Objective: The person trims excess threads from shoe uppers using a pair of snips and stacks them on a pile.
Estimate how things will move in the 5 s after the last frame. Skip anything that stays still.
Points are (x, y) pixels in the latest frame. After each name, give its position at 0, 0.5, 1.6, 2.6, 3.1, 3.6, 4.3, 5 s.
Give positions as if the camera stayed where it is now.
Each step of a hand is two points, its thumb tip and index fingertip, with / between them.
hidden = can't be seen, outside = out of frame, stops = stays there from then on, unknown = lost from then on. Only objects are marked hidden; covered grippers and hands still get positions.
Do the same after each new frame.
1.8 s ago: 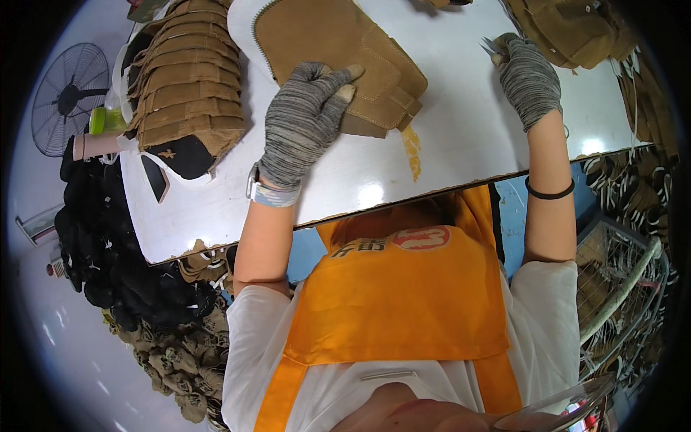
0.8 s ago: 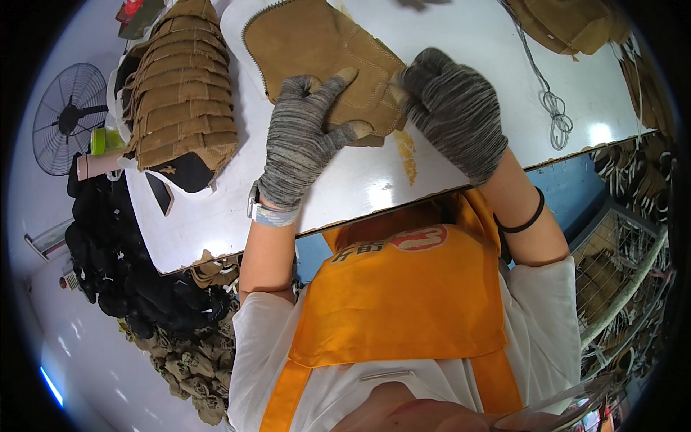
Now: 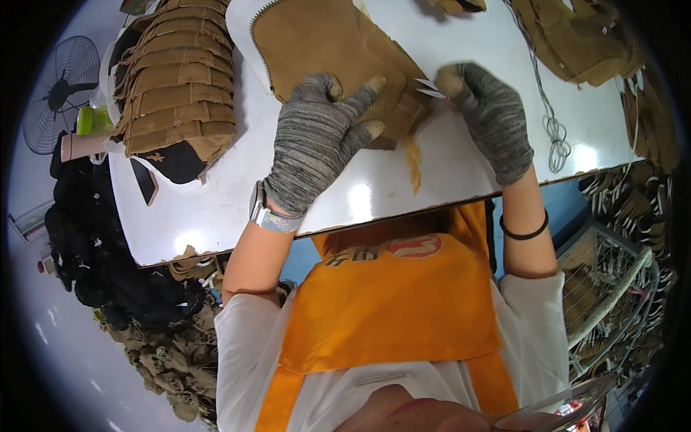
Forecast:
pink thread snips: (434, 89) (477, 84) (450, 70) (444, 63) (442, 60) (442, 61) (436, 59) (531, 73)
left hand: (370, 129)/(374, 83) (385, 127)/(383, 100) (386, 129)/(378, 90) (385, 130)/(378, 94) (386, 129)/(379, 95) (386, 131)/(379, 96) (385, 130)/(379, 94) (381, 129)/(387, 102)
right hand: (443, 89)/(447, 77) (481, 76)/(482, 48) (418, 84)/(426, 76) (426, 89)/(412, 75) (420, 83)/(416, 75) (420, 86)/(410, 70) (409, 81)/(414, 75) (507, 69)/(496, 66)

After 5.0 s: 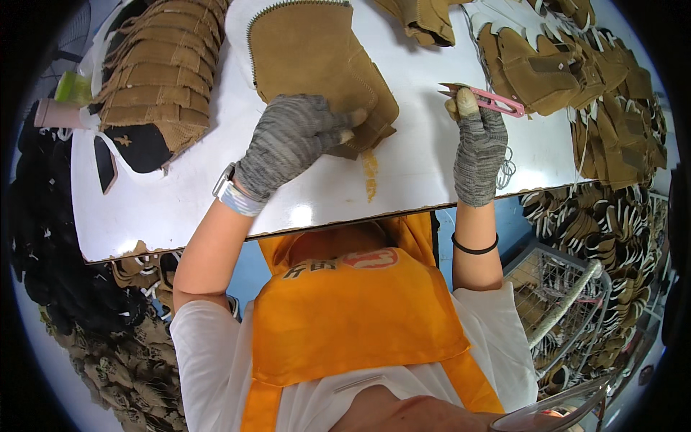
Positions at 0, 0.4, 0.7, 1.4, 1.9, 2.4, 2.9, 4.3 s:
tan shoe upper with snap pocket: (318, 70) (321, 68) (325, 64) (305, 79) (300, 80) (286, 84) (295, 85) (386, 102)
pink thread snips: (484, 98) (478, 105) (447, 111) (423, 140) (444, 157) (497, 124) (471, 106) (424, 78)
left hand: (342, 140)/(350, 116) (336, 142)/(350, 110) (336, 165)/(343, 146) (356, 128)/(328, 83) (375, 128)/(317, 77) (343, 116)/(301, 86) (357, 118)/(317, 84) (402, 56)/(386, 51)
right hand: (462, 94)/(453, 92) (461, 100)/(447, 94) (424, 101)/(430, 83) (387, 128)/(408, 111) (426, 123)/(425, 117) (457, 99)/(485, 74) (457, 114)/(469, 71) (418, 90)/(420, 87)

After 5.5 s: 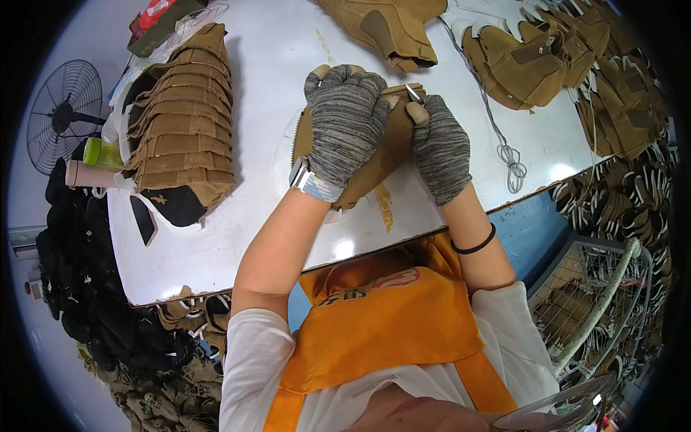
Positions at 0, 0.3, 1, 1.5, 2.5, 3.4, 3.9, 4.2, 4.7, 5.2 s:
tan shoe upper with snap pocket: (389, 143) (394, 140) (410, 152) (409, 153) (410, 148) (384, 54) (358, 84) (317, 84) stops
pink thread snips: (416, 97) (435, 97) (445, 130) (448, 133) (483, 137) (493, 116) (454, 123) (478, 144) stops
left hand: (385, 98)/(383, 89) (382, 102)/(384, 89) (401, 123)/(412, 110) (399, 124)/(410, 112) (402, 126)/(413, 108) (370, 121)/(336, 56) (299, 113)/(321, 68) (245, 95)/(295, 72) (271, 87)/(301, 72) (280, 86)/(307, 69)
right hand: (413, 118)/(411, 107) (426, 114)/(427, 110) (450, 144)/(450, 141) (453, 145)/(453, 144) (456, 135)/(465, 120) (469, 111)/(471, 124) (460, 129)/(463, 110) (417, 114)/(387, 98) (399, 84)/(376, 74) (397, 110)/(381, 86)

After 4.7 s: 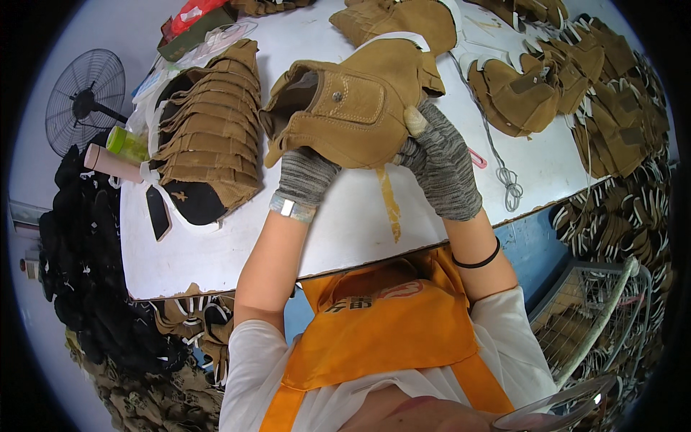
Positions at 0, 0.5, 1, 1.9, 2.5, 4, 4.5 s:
tan shoe upper with snap pocket: (351, 106) (347, 108) (373, 92) (344, 129) (329, 161) (354, 138) (354, 138)
tan shoe upper with dark elastic panel: (405, 24) (405, 24) (405, 24) (405, 24) (405, 24) (481, 130) (476, 162)
left hand: (300, 105)/(326, 94) (308, 105)/(332, 92) (291, 123)/(318, 107) (278, 157)/(298, 140) (336, 210)/(297, 164) (392, 176)/(352, 117) (418, 143)/(444, 143)
right hand: (413, 109)/(393, 100) (410, 130)/(397, 110) (448, 103)/(420, 92) (414, 128)/(387, 125) (400, 147)/(394, 130) (505, 187)/(515, 167) (508, 167)/(503, 147)

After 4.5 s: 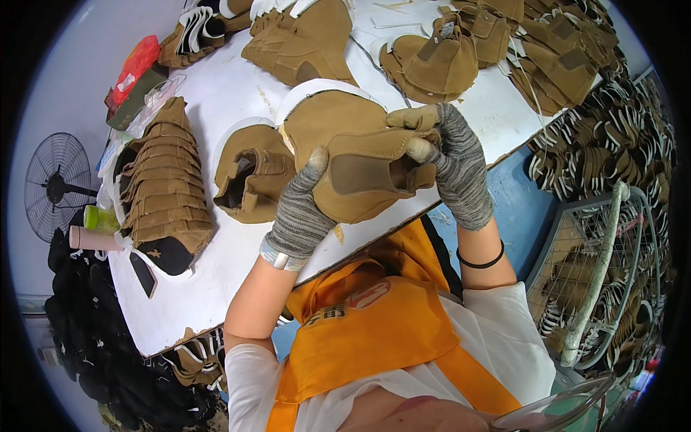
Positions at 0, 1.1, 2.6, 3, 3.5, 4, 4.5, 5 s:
pink thread snips: hidden hidden (402, 122) (427, 104) (394, 131) (390, 126) (394, 125) (399, 127)
tan shoe upper with dark elastic panel: (354, 151) (332, 150) (320, 140) (319, 138) (318, 138) (317, 138) (319, 137) (316, 142)
left hand: (315, 150)/(352, 138) (289, 166)/(322, 146) (282, 158)/(318, 147) (279, 160)/(317, 141) (285, 162)/(329, 141) (291, 160)/(328, 142) (303, 171)/(322, 144) (305, 171)/(322, 144)
right hand: (404, 141)/(402, 122) (394, 144)/(399, 132) (400, 127)/(405, 123) (432, 127)/(417, 107) (398, 149)/(401, 109) (393, 145)/(397, 107) (391, 144)/(400, 115) (410, 130)/(391, 120)

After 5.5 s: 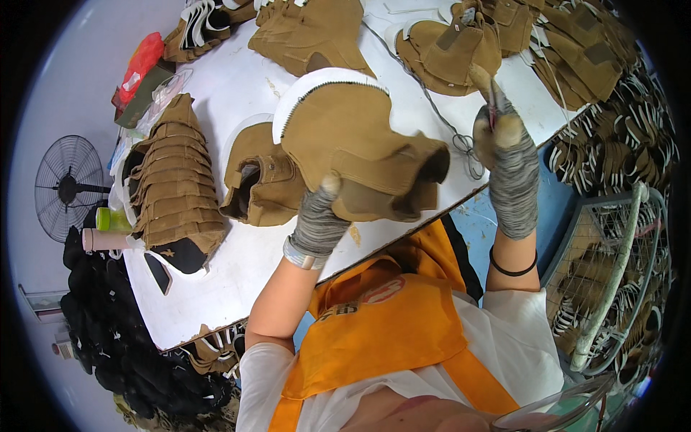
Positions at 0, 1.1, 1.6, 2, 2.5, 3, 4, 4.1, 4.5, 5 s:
pink thread snips: (492, 110) (411, 137) (409, 139) (420, 128) (410, 136) (434, 104) (482, 120) (470, 120) hidden hidden
tan shoe upper with dark elastic panel: (356, 149) (347, 143) (346, 143) (346, 142) (346, 142) (347, 142) (334, 136) (343, 132) (343, 126) (337, 123)
left hand: (328, 175)/(351, 147) (307, 159)/(348, 141) (303, 158)/(353, 141) (306, 158)/(348, 140) (306, 157)/(346, 140) (304, 160)/(352, 140) (335, 182)/(354, 141) (346, 182)/(359, 146) (359, 192)/(352, 144) (381, 192)/(354, 132)
right hand: (502, 118)/(472, 82) (421, 155)/(400, 118) (424, 156)/(395, 114) (438, 144)/(407, 107) (428, 149)/(401, 122) (436, 122)/(415, 87) (448, 123)/(451, 131) (447, 119)/(452, 109) (409, 131)/(402, 112) (406, 139)/(399, 119)

